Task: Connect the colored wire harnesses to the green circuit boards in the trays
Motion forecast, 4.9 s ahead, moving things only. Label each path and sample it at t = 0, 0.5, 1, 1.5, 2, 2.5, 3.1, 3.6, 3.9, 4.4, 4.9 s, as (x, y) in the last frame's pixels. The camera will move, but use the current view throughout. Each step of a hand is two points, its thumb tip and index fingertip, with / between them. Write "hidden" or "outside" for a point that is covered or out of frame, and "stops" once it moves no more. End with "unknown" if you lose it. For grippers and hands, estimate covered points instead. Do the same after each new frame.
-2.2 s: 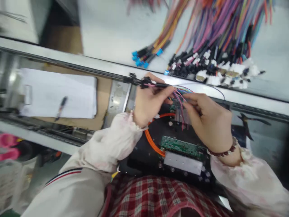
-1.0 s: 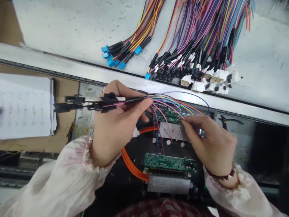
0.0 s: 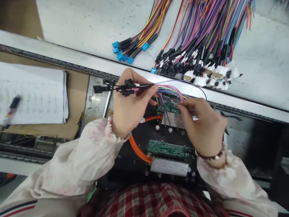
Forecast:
wire harness with black connectors: (151, 86) (150, 87) (150, 87) (145, 89) (148, 88) (151, 88) (149, 92) (147, 89) stops
left hand: (166, 86)/(151, 86) (161, 86)/(151, 88) (162, 87)/(151, 89) (166, 86)/(147, 88) (163, 86)/(147, 89) (165, 87)/(149, 90) (164, 89)/(149, 90) (166, 88)/(147, 90) (163, 88)/(148, 90) (163, 86)/(148, 89) (159, 90)/(148, 91)
right hand: (184, 109)/(183, 108) (179, 107)/(177, 107) (181, 116)/(180, 120) (182, 112)/(176, 104) (189, 117)/(190, 117) (178, 108)/(177, 108) (173, 113)/(174, 116) (183, 112)/(183, 110) (180, 110)/(178, 109) (178, 113)/(179, 111) (188, 116)/(186, 112)

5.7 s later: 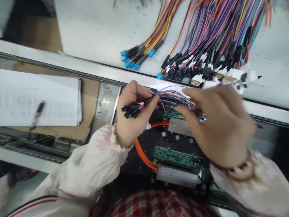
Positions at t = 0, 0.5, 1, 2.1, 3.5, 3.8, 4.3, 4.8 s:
wire harness with black connectors: (154, 96) (153, 102) (139, 89) stops
wire harness with blue connector: hidden hidden (161, 37) (148, 124) (120, 107) (113, 99) (115, 95) (115, 94)
left hand: (160, 100)/(150, 102) (147, 124)/(148, 109) (152, 59)/(153, 59) (154, 131)/(141, 126) (128, 107)/(102, 104) (119, 103)/(101, 103) (109, 94)/(100, 94) (120, 100)/(101, 106)
right hand: (182, 108)/(182, 98) (167, 99)/(165, 94) unknown

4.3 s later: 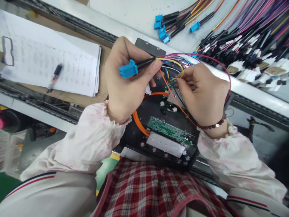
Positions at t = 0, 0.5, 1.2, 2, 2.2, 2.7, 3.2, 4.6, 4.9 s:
wire harness with blue connector: (157, 59) (157, 58) (161, 55) (157, 53) (159, 54) (160, 53) (166, 59) hidden hidden
black tray with circuit boards: (163, 112) (163, 112) (163, 112) (163, 112) (163, 112) (163, 112) (161, 112) hidden outside
left hand: (165, 48)/(146, 52) (163, 64)/(151, 63) (171, 66)/(148, 59) (166, 62)/(150, 54) (162, 61)/(152, 55) (160, 65)/(152, 50) (164, 85)/(159, 73) unknown
right hand: (179, 79)/(178, 82) (178, 80)/(177, 81) (219, 116)/(217, 116) (218, 111)/(218, 110) (218, 111)/(216, 111) (210, 132)/(210, 130) (220, 107)/(218, 106) unknown

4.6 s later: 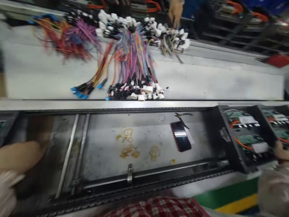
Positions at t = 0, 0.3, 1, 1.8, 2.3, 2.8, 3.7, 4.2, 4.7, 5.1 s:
wire harness with white connector: hidden hidden (149, 71) (131, 49) hidden (118, 118) (103, 121) (103, 128) (111, 127) (108, 124)
black tray with circuit boards: (245, 136) (245, 136) (212, 141) (83, 154) (8, 163) stops
black tray with circuit boards: hidden hidden (258, 132) (163, 146) (128, 149) stops

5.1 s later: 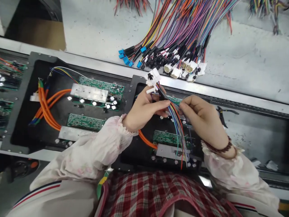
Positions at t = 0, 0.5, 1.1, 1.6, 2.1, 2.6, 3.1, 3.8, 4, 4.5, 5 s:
wire harness with white connector: (166, 99) (155, 88) (155, 89) (155, 88) (155, 86) (155, 85) (155, 84) (156, 85) (157, 85) (156, 84) (154, 84)
left hand: (175, 103)/(164, 95) (166, 93)/(150, 90) (167, 92)/(151, 89) (167, 91)/(151, 85) (164, 88)/(151, 84) (163, 90)/(152, 83) (163, 89)/(155, 85) (161, 90)/(152, 84) (162, 90)/(153, 85) (162, 87)/(150, 85) (162, 87)/(146, 84)
right hand: (178, 104)/(178, 111) (204, 113)/(204, 113) (199, 105)/(198, 105) (199, 105)/(199, 106) (193, 131)/(195, 131) (209, 110)/(210, 111) (210, 111)/(211, 112) (200, 126)/(199, 125) (201, 124)/(198, 123) (201, 108)/(200, 109) (193, 102)/(192, 101)

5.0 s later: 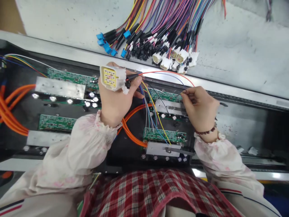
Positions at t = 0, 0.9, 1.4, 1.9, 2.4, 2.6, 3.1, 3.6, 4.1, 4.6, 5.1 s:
right hand: (184, 96)/(183, 95) (166, 93)/(164, 94) (165, 94)/(165, 93) (191, 107)/(191, 107) (191, 97)/(190, 98) (190, 97)/(189, 97) (167, 97)/(165, 98) (164, 94)/(162, 94) (166, 100)/(166, 102) (164, 93)/(162, 92) (163, 93)/(161, 93)

